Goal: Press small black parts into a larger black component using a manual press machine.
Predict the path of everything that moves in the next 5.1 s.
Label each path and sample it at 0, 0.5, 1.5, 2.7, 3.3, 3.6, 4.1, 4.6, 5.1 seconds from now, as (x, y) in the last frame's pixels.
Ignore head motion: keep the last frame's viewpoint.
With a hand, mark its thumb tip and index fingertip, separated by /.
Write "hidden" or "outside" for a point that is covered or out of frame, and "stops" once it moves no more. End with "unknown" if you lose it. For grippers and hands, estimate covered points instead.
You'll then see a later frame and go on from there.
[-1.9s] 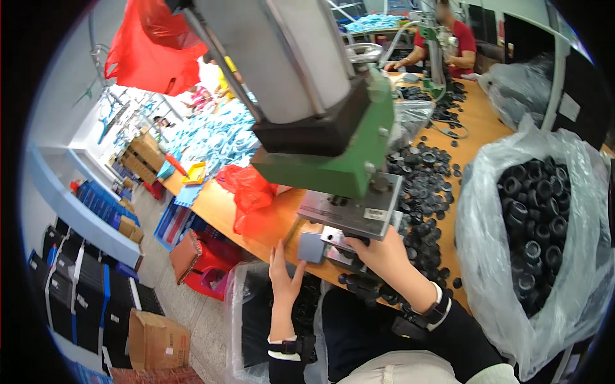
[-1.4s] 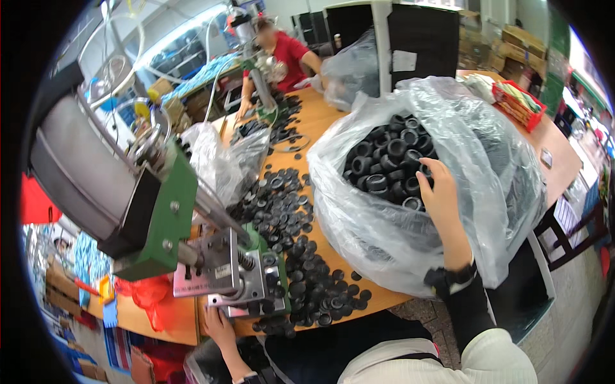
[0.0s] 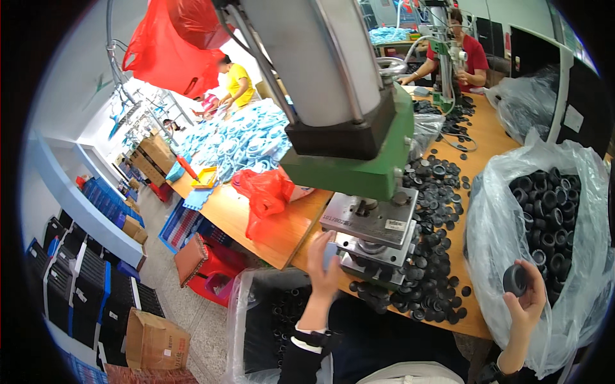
black round plastic cap: (515, 280) (454, 276) (377, 246) hidden (363, 241) (347, 246) hidden hidden hidden
black round plastic cap: hidden hidden hidden (556, 269) (430, 275) (398, 258) (381, 248) hidden hidden
black round plastic cap: hidden hidden hidden hidden hidden hidden hidden (553, 238) (554, 252)
left hand: (338, 253)/(330, 235) (383, 235)/(372, 224) (335, 250)/(332, 238) (330, 246)/(328, 233) (382, 235)/(369, 221) (359, 248)/(342, 237) (331, 258)/(320, 241) (328, 252)/(331, 242) (325, 248)/(328, 238)
right hand: (507, 296)/(525, 263) (442, 300)/(455, 262) (443, 281)/(462, 245) (554, 280)/(564, 261) (424, 295)/(439, 263) (392, 275)/(407, 245) (375, 265)/(386, 233) (554, 246)/(564, 237) (559, 260)/(576, 246)

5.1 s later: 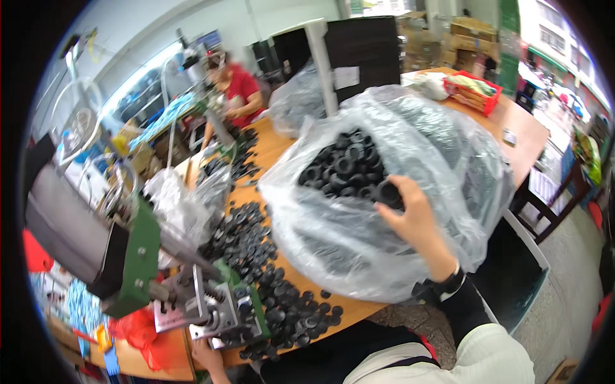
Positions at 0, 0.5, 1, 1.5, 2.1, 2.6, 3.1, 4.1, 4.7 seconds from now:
black round plastic cap: (389, 195) (371, 231) (311, 302) (251, 312) (234, 326) (224, 326) (210, 326) hidden hidden
black round plastic cap: hidden hidden hidden hidden hidden (375, 192) (302, 270) hidden (210, 325)
left hand: (211, 342)/(206, 333) (222, 317)/(216, 303) (205, 300)/(196, 299) (202, 370)/(195, 372) (214, 342)/(207, 331) (214, 338)/(206, 329) (217, 305)/(195, 301) (215, 345)/(208, 341) (218, 341)/(207, 332)
right hand: (382, 207)/(391, 180) (376, 245)/(393, 206) (284, 335)/(268, 302) (224, 332)/(212, 311) (317, 240)/(319, 213) (378, 207)/(382, 195) (315, 287)/(301, 253) (274, 281)/(269, 250) (345, 185)/(352, 174)

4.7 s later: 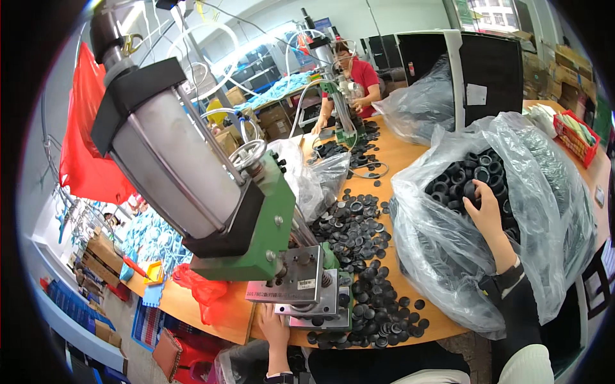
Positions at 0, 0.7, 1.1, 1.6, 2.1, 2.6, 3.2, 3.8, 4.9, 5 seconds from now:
black round plastic cap: (472, 191) (471, 266) (459, 276) (447, 279) (460, 272) (461, 265) (445, 292) (414, 311) (320, 294) (320, 294)
left hand: (283, 314)/(275, 303) (263, 309)/(259, 299) (293, 303)/(269, 287) (284, 314)/(279, 302) (291, 305)/(283, 292) (282, 313)/(275, 294) (286, 311)/(282, 301) (313, 286)/(298, 276) (284, 309)/(276, 297) (286, 308)/(279, 296)
right hand: (467, 201)/(475, 192) (469, 285)/(487, 251) (444, 300)/(459, 261) (433, 297)/(442, 267) (447, 291)/(451, 263) (453, 281)/(454, 258) (432, 309)/(437, 280) (405, 332)/(405, 298) (343, 326)/(343, 287) (388, 303)/(391, 268)

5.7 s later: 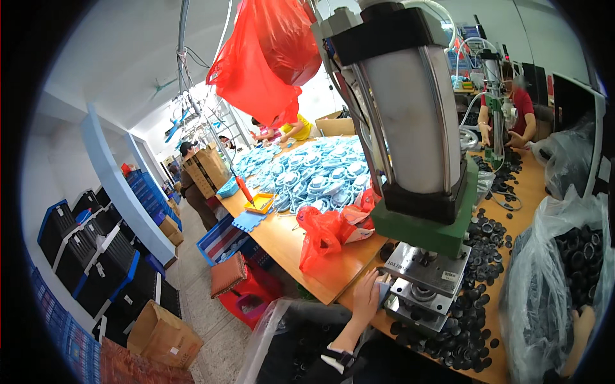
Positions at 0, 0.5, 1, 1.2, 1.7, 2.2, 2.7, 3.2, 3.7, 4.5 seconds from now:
black round plastic cap: (423, 292) (422, 285) (406, 312) (327, 333) hidden hidden hidden hidden hidden hidden
black round plastic cap: hidden hidden (563, 324) (451, 318) (421, 290) (422, 293) (422, 293) (424, 290) (330, 332) hidden
black round plastic cap: hidden hidden hidden hidden hidden hidden (567, 324) (570, 331) (434, 298) hidden
left hand: (382, 288)/(379, 273) (435, 282)/(426, 266) (413, 312)/(399, 297) (347, 334)/(320, 325) (373, 294)/(369, 281) (383, 288)/(383, 278) (392, 291)/(385, 272) (437, 288)/(430, 273) (341, 332)/(318, 322) (374, 295)/(372, 287)

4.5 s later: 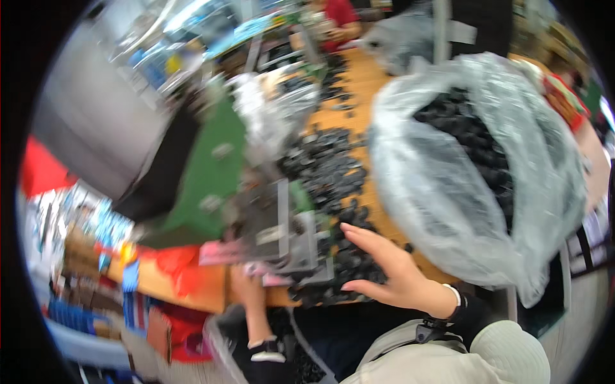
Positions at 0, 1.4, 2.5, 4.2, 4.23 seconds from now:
black round plastic cap: hidden (325, 268) hidden (242, 335) (242, 335)
left hand: (257, 273)/(250, 267) (281, 248)/(260, 240) (246, 267)/(240, 263) (244, 326)/(229, 335) (243, 327)/(227, 338)
right hand: (350, 283)/(352, 227) (331, 286)/(323, 240) (491, 168)/(491, 157) (275, 270)/(272, 248) (272, 270)/(270, 251)

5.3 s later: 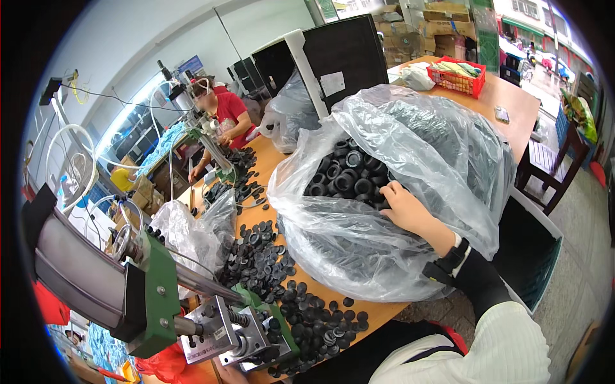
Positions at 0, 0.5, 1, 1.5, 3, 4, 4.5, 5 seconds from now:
black round plastic cap: (382, 201) (341, 280) (256, 346) (236, 345) hidden hidden hidden hidden
black round plastic cap: hidden hidden hidden hidden (398, 215) (238, 352) hidden hidden
left hand: (163, 340)/(153, 333) (228, 337)/(211, 335) (238, 344)/(220, 347) outside (216, 346)/(199, 341) outside (234, 366)/(224, 360) (236, 363)/(228, 359)
right hand: (381, 210)/(383, 194) (348, 299)/(332, 271) (268, 360)/(249, 332) (243, 356)/(229, 334) (395, 229)/(400, 214) (238, 358)/(228, 341) (313, 242)/(313, 224) (347, 192)/(340, 171)

